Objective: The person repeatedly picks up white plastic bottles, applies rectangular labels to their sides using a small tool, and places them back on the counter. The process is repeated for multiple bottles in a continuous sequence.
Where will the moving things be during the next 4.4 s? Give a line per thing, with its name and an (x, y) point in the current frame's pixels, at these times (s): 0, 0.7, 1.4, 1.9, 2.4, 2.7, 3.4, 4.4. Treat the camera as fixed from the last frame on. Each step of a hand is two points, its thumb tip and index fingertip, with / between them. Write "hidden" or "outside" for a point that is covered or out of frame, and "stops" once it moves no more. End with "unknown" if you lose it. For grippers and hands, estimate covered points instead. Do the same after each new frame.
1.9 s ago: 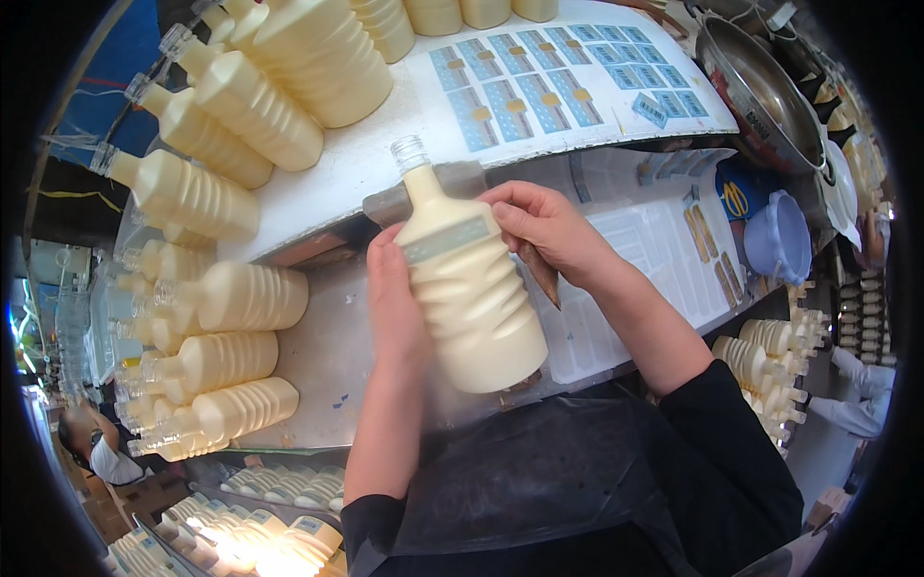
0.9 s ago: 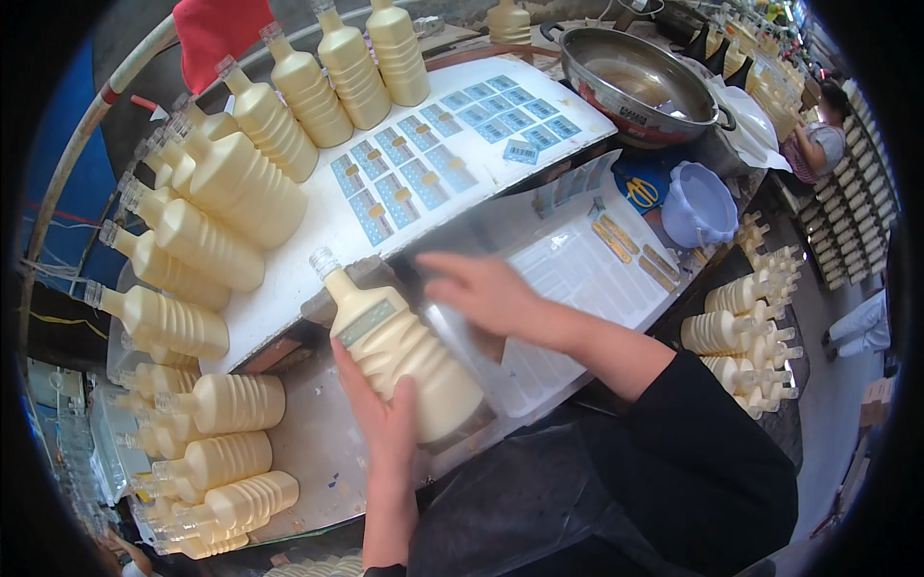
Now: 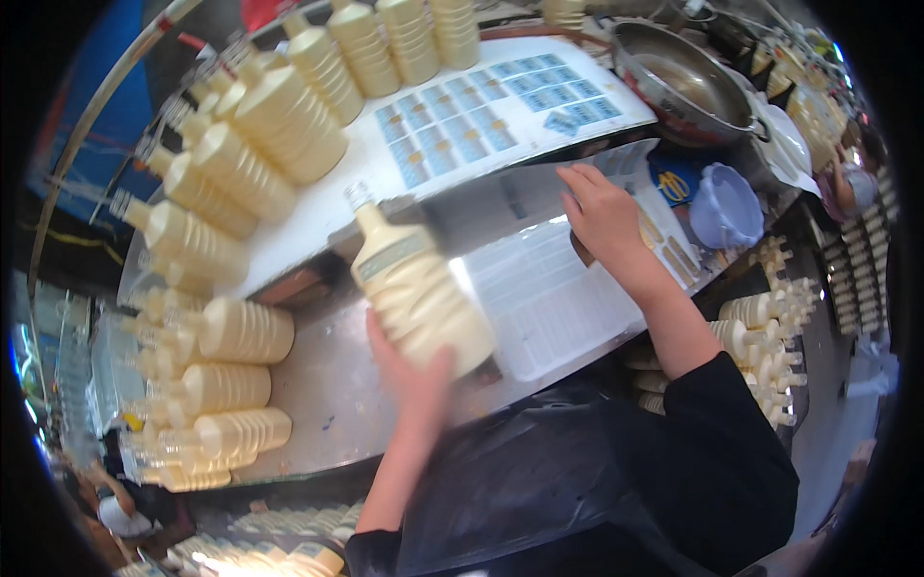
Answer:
brown scraper tool: (582, 248) (576, 181) (554, 295) (526, 392) (517, 381) (529, 375) (524, 380) (521, 380)
blue barcode label: (562, 123) (557, 136) (440, 357) (445, 353) stops
left hand: (443, 345)/(370, 307) (443, 350)/(370, 315) (425, 355)/(383, 321) (423, 352)/(387, 322) (430, 350)/(386, 323) (420, 356)/(384, 323) (431, 357)/(386, 324) (441, 358)/(385, 325)
right hand: (567, 193)/(562, 172) (574, 154)/(569, 143) (476, 368)/(472, 361) (480, 345)/(478, 304) (459, 343)/(470, 302) (469, 338)/(467, 302) (465, 345)/(468, 299) (462, 345)/(468, 301)

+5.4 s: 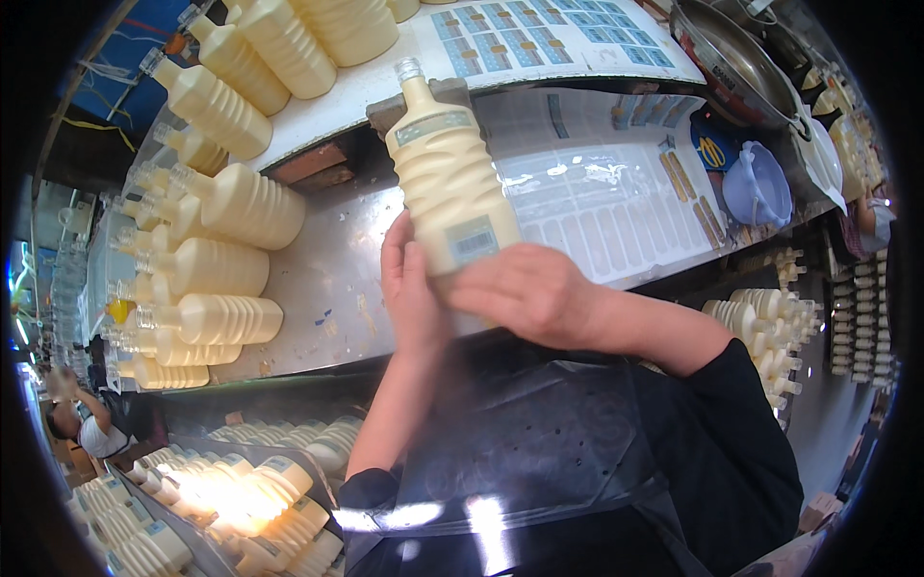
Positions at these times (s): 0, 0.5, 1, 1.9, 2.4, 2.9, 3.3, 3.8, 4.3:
brown scraper tool: (518, 241) (503, 210) hidden hidden (587, 260) (646, 266) (635, 283) (645, 274) (614, 302)
blue barcode label: (472, 241) (479, 245) (460, 236) (454, 247) hidden hidden hidden hidden hidden
gold strip label: (673, 179) (673, 179) (673, 179) (673, 179) (673, 179) (655, 181) (625, 190) (640, 187) (643, 189)
left hand: (414, 241)/(408, 212) (446, 229)/(404, 213) (406, 227)/(411, 209) (447, 272)/(401, 220) (453, 257)/(413, 213) (458, 267)/(429, 214) (462, 262)/(435, 213) (469, 263)/(447, 207) (470, 260)/(446, 208)
right hand: (487, 288)/(471, 278) (518, 216)/(516, 181) (472, 285)/(466, 276) (510, 228)/(509, 200) (570, 201)/(560, 210) (661, 234)/(663, 222) (640, 237)/(632, 222) (652, 231)/(654, 224) (601, 253)/(599, 226)

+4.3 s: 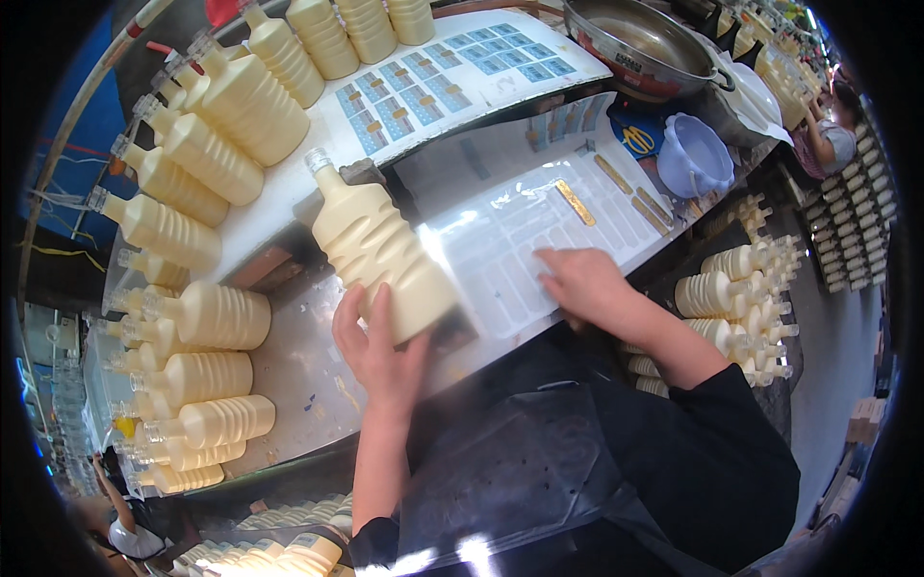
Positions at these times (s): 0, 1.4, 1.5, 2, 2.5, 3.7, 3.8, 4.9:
brown scraper tool: (575, 320) hidden hidden (568, 285) (595, 206) hidden hidden (792, 160)
white label backing sheet: (520, 224) (533, 221) (530, 222) (514, 201) (526, 175) (508, 139) (506, 137) (694, 86)
left hand: (423, 323)/(384, 285) (421, 328)/(386, 289) (420, 327)/(382, 288) (422, 327)/(384, 288) (422, 325)/(384, 287) (422, 324)/(385, 286) (420, 324)/(383, 287) (524, 249)/(499, 199)
right hand: (549, 279)/(542, 253) (514, 351)/(517, 345) (512, 350)/(515, 344) (550, 227)/(555, 225) (587, 146)/(592, 147) (562, 165)/(557, 154) (570, 155)/(567, 144) (758, 83)/(751, 79)

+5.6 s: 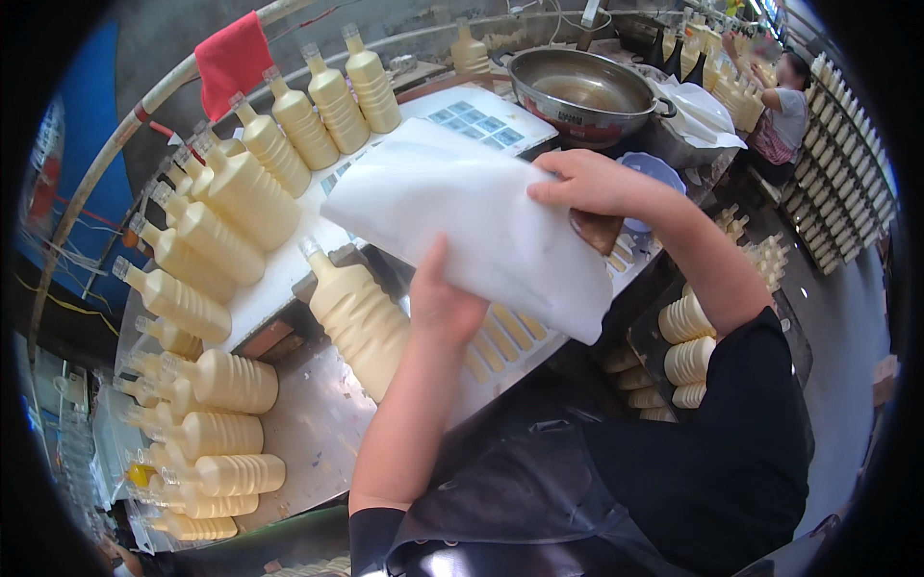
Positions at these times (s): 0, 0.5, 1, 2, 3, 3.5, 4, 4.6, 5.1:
brown scraper tool: (596, 229) (586, 228) (558, 234) (708, 80) hidden hidden (643, 107) (623, 90) (576, 198)
white label backing sheet: (476, 216) (473, 220) (443, 227) (698, 93) (693, 110) stops
left hand: (440, 233)/(463, 208) (426, 222)/(449, 191) (422, 203)/(411, 183) (361, 231)/(359, 207) (283, 262)/(278, 244) (259, 342)/(248, 324) (314, 364)/(280, 343) (406, 380)/(335, 352) (399, 384)/(340, 349)
right hand: (532, 194)/(534, 180) (518, 214)/(497, 212) (497, 213)/(485, 201) (720, 44)/(711, 42) (658, 141)/(668, 143) (660, 140)/(661, 140) (612, 76)/(610, 84) (583, 59)/(590, 75) (513, 181)/(507, 183)

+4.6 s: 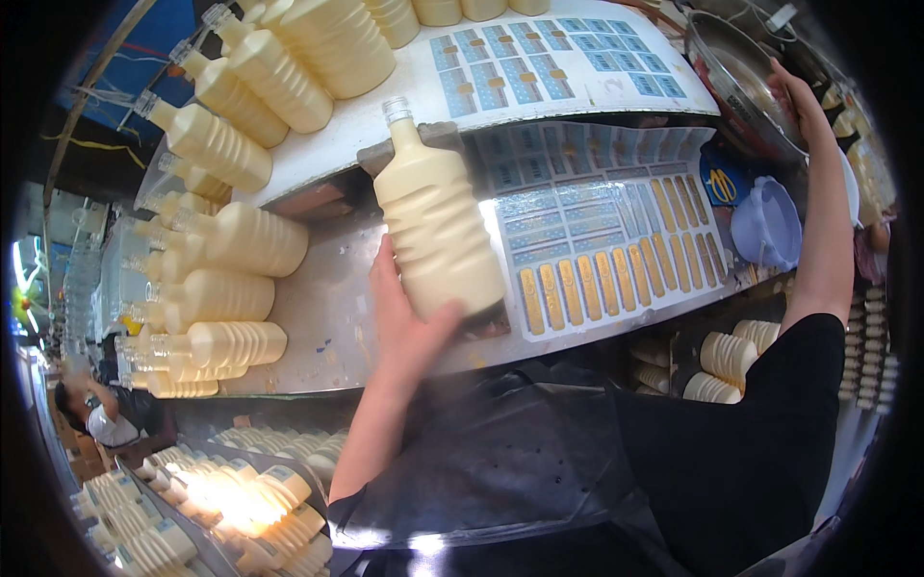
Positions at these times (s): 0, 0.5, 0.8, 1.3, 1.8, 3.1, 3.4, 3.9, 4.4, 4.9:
cream ribbed bottle: (435, 224) (430, 228) (371, 221) (393, 216) (436, 226) stops
brown scraper tool: (788, 113) (723, 199) (665, 253) (646, 275) (643, 216) hidden hidden (555, 311) (510, 219) (512, 236)
blue barcode label: hidden hidden (374, 283) (408, 285) hidden hidden hidden hidden hidden hidden
gold strip label: (570, 291) (570, 291) (570, 291) (570, 291) (570, 291) (569, 291) (579, 310) (459, 246) (420, 183) (423, 182)
left hand: (457, 302)/(385, 241) (451, 310)/(392, 239) (318, 306)/(370, 226) (354, 298)/(374, 234) (460, 306)/(390, 245) (468, 323)/(418, 273) (466, 314)/(460, 289) (404, 226)/(454, 249) (384, 192)/(383, 195) (383, 193)/(376, 195)
right hand: (764, 58)/(763, 76) (669, 140)/(657, 135) (618, 200)/(606, 186) (606, 219)/(597, 209) (638, 155)/(636, 150) (581, 347)/(578, 321) (588, 347)/(589, 330) (513, 258)/(494, 253) (474, 177)/(455, 180) (470, 176)/(455, 154)

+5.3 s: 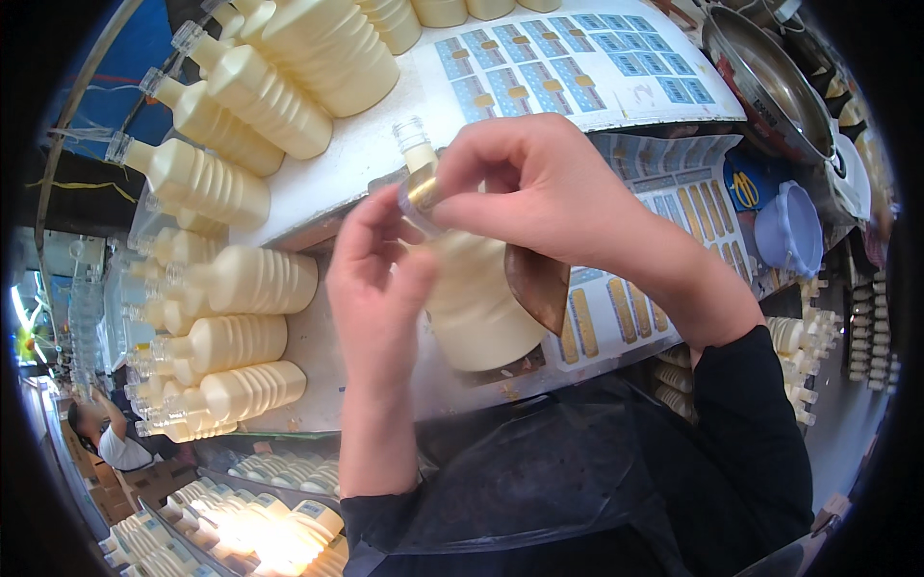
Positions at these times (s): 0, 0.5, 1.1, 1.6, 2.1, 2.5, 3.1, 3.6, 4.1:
cream ribbed bottle: (469, 284) (469, 284) (469, 284) (469, 263) stops
brown scraper tool: (537, 286) (545, 289) (549, 264) (533, 281) (533, 278) (527, 281) (535, 287) stops
gold strip label: (422, 195) (449, 216) (448, 219) (447, 218) (447, 224) (447, 223) (450, 218) (456, 218) (458, 219)
left hand: (441, 244)/(407, 195) (413, 228)/(411, 242) (389, 226)/(382, 219) (417, 214)/(408, 197) (388, 209)/(423, 200) (393, 210)/(428, 202) (409, 212)/(410, 200) (434, 216)/(410, 202) (433, 217)/(409, 203)
right hand: (453, 210)/(441, 187) (487, 213)/(492, 222) (500, 189)/(494, 185) (466, 208)/(472, 190) (465, 196)/(469, 190) (465, 199)/(475, 193) (478, 202)/(461, 182) (477, 204)/(462, 181) (479, 195)/(461, 181)

